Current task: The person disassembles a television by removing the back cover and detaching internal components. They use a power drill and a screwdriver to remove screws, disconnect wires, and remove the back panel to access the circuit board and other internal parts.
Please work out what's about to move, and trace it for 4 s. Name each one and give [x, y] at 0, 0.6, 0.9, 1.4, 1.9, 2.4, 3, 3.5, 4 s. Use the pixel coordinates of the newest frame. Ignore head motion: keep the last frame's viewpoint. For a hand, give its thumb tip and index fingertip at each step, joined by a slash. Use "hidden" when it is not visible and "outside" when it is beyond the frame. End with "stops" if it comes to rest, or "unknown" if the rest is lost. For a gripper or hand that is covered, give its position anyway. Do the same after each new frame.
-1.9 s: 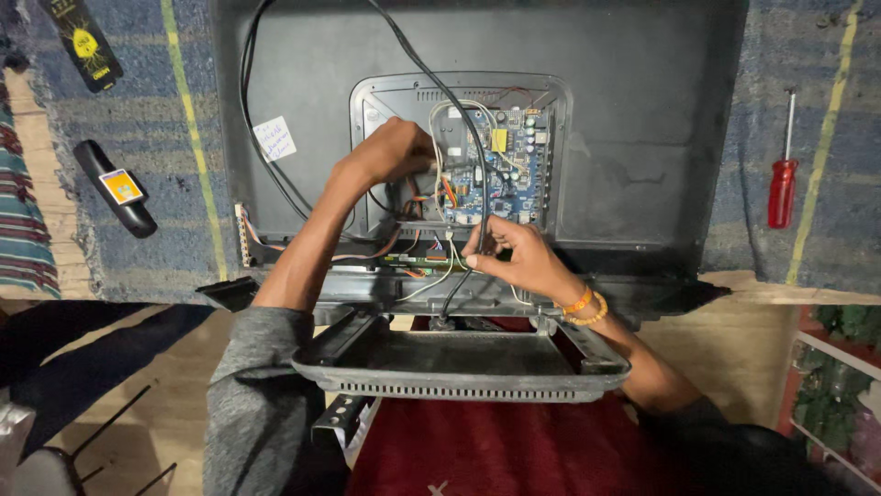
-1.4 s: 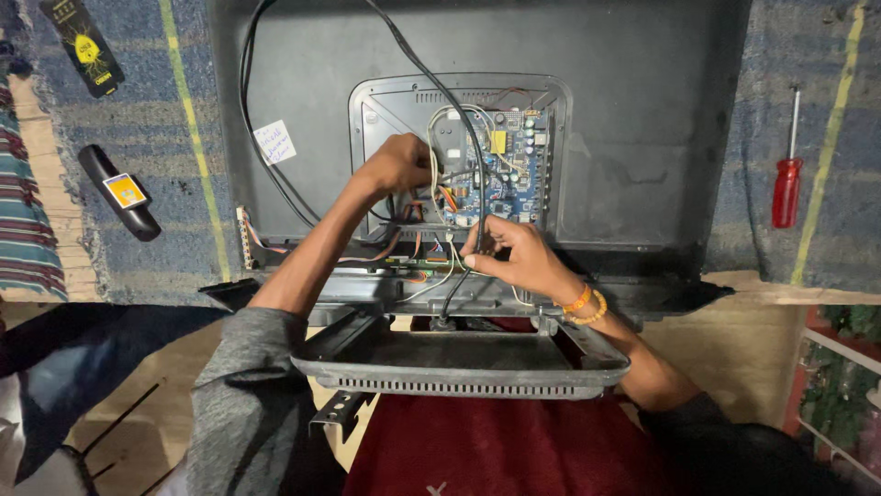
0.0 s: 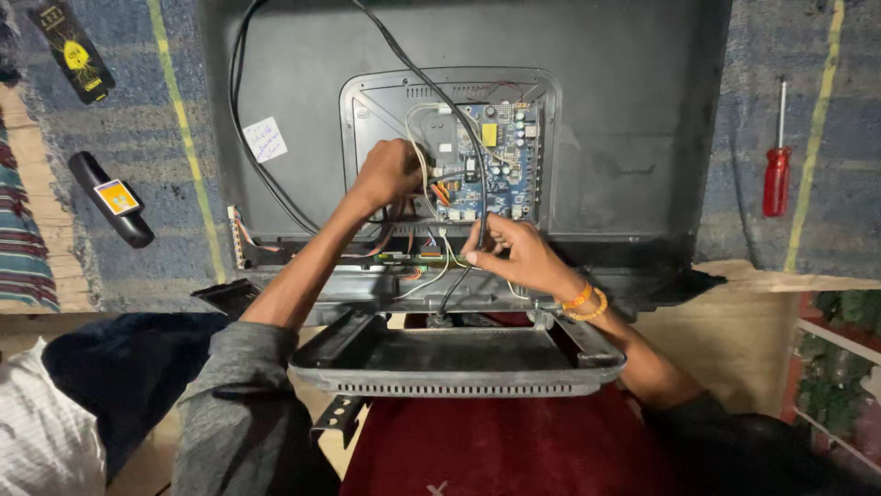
black power cord: [432, 85] [435, 90] [426, 86] [422, 81] [430, 84] [443, 79] [405, 82] [372, 85] [364, 93]
left hand: [420, 173]/[424, 163] [425, 178]/[428, 172] [423, 181]/[430, 173] [428, 181]/[435, 179] [433, 179]/[438, 173] [366, 165]/[362, 156] [397, 240]/[395, 253] [400, 244]/[397, 256] [401, 246]/[401, 256]
right hand: [466, 256]/[470, 248] [571, 145]/[574, 148] [569, 150]/[573, 153] [571, 148]/[574, 150] [574, 149]/[579, 153] [574, 148]/[579, 152] [397, 217]/[378, 212] [418, 189]/[420, 166] [367, 193]/[367, 183]

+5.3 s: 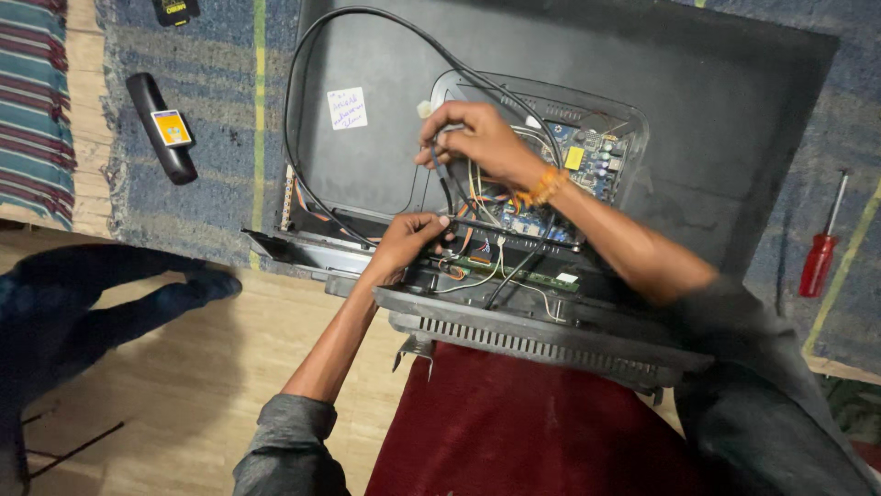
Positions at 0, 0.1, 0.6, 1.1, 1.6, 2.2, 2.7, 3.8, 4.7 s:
black plastic TV back cover: [534, 332] [534, 332] [534, 332] [534, 332] [534, 332] [534, 332] [534, 332] [533, 339] [516, 393]
black power cord: [461, 69] [458, 69] [447, 80] [439, 76] [394, 107] [477, 72] [450, 75] [408, 89] [449, 364]
left hand: [446, 223]/[450, 240] [445, 222]/[451, 236] [438, 220]/[451, 234] [428, 247]/[422, 240] [302, 133]/[300, 122] [224, 16]/[304, 44] [508, 229]/[500, 237] [393, 303]/[398, 294] [362, 256]/[365, 266]
right hand: [436, 143]/[426, 139] [447, 149]/[443, 135] [445, 213]/[449, 156] [468, 168]/[484, 83] [577, 83]/[613, 28] [564, 184]/[605, 129] [534, 257]/[512, 256] [571, 247]/[552, 238] [446, 349]/[460, 355]

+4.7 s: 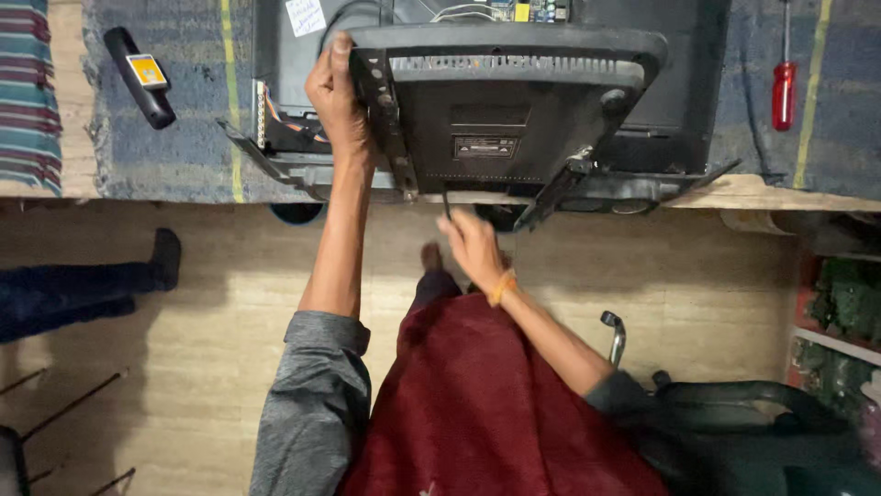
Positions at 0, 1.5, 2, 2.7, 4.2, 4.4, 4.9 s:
black plastic TV back cover: [496, 121] [483, 137] [492, 208] [540, 20] [509, 175] [511, 169] [489, 175]
black power cord: [446, 204] [424, 325] [424, 325] [424, 325] hidden hidden hidden
white speaker wires: [465, 12] [465, 12] [465, 12] [465, 12] [482, 76] [475, 70] [469, 69]
left hand: [339, 41]/[347, 78] [352, 41]/[375, 67] [356, 141]/[365, 154] outside [333, 209]/[367, 199] [336, 206]/[368, 199] [319, 217]/[353, 209]
right hand: [446, 225]/[461, 232] [491, 212]/[490, 206] [555, 263]/[579, 252] [770, 110]/[859, 41] [564, 16]/[563, 9] outside [572, 4]/outside

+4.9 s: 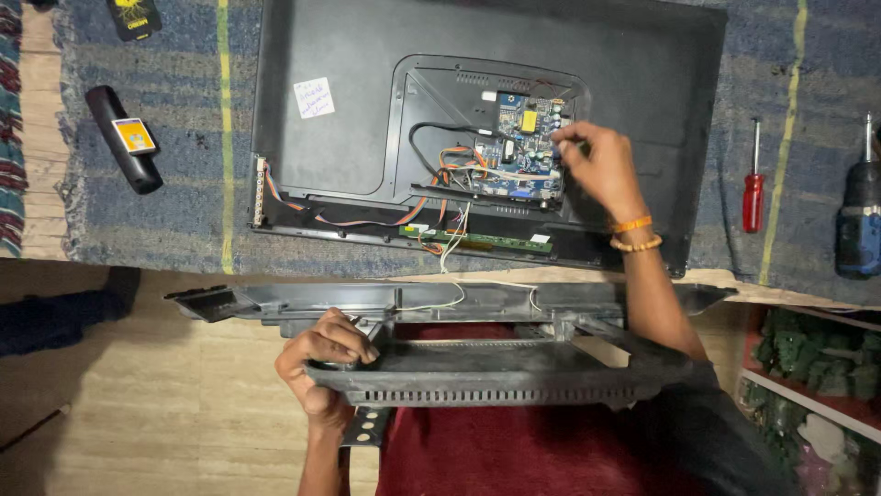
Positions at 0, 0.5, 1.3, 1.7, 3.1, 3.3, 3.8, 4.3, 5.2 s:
black plastic TV back cover: [489, 355] [490, 355] [480, 359] [471, 362] [463, 379] [457, 379] [464, 382] [446, 393] [460, 451]
white speaker wires: [465, 209] [463, 214] [457, 218] [465, 221] [473, 215] [467, 226] [469, 228] [463, 233] [474, 238]
left hand: [319, 403]/[347, 359] [321, 407]/[348, 363] [317, 409]/[345, 365] [300, 426]/[332, 374] [289, 426]/[327, 384] [279, 429]/[320, 382] [288, 429]/[329, 381] [254, 452]/[306, 394] outside/[329, 434]
right hand: [560, 141]/[556, 131] [480, 188]/[488, 162] [481, 184]/[485, 174] [464, 159]/[468, 131] [449, 246]/[446, 233] [500, 220]/[515, 196] [544, 207]/[545, 204] [486, 262]/[462, 241] [569, 217]/[580, 197]

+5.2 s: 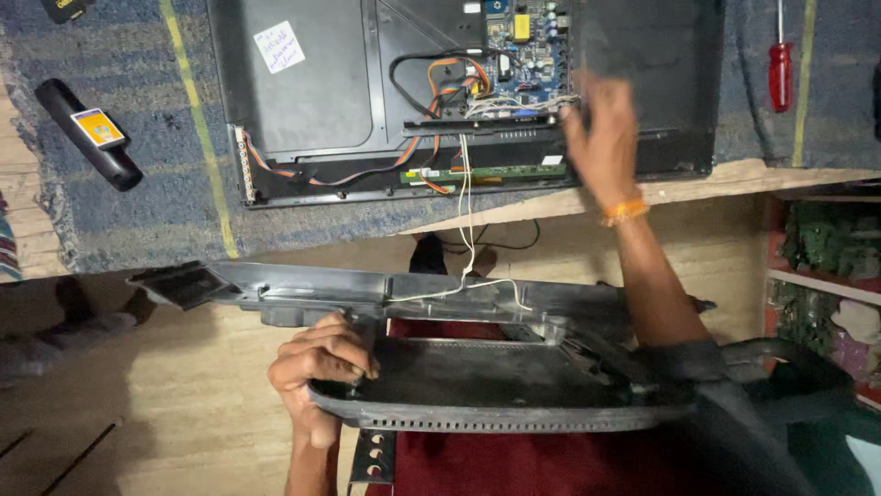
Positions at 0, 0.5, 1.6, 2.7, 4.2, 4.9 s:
black plastic TV back cover: [489, 366] [505, 358] [500, 433] [519, 459] outside outside
white speaker wires: [465, 158] [468, 144] [447, 211] [528, 298] hidden outside
left hand: [315, 442]/[350, 375] [356, 391]/[364, 389] outside outside unknown
right hand: [565, 115]/[574, 88] [566, 75]/[577, 67] [468, 185]/[486, 148] [546, 298]/[548, 289] unknown

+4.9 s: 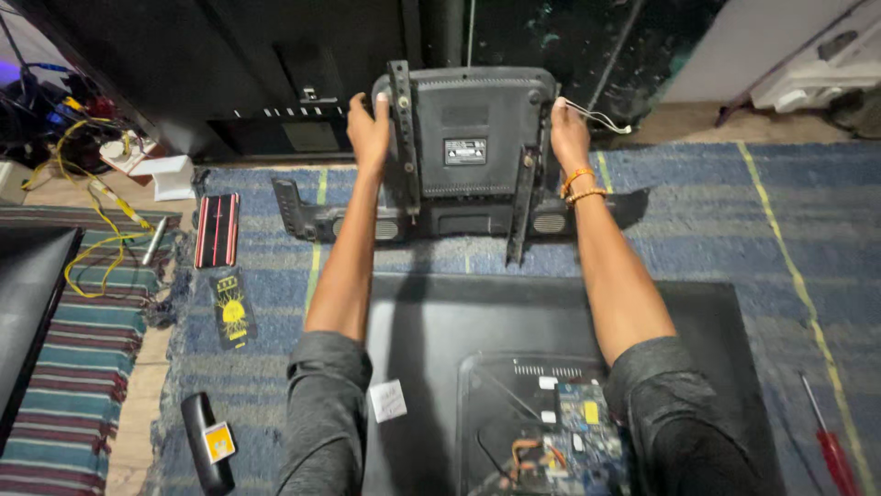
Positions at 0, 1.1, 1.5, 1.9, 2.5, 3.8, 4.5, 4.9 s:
left hand: [381, 88]/[366, 89] [444, 462]/[442, 453] [441, 459]/[441, 451] [448, 460]/[442, 450] outside outside outside outside
right hand: [555, 93]/[548, 110] [633, 463]/[629, 448] [629, 474]/[624, 459] outside outside/[527, 494] outside outside outside

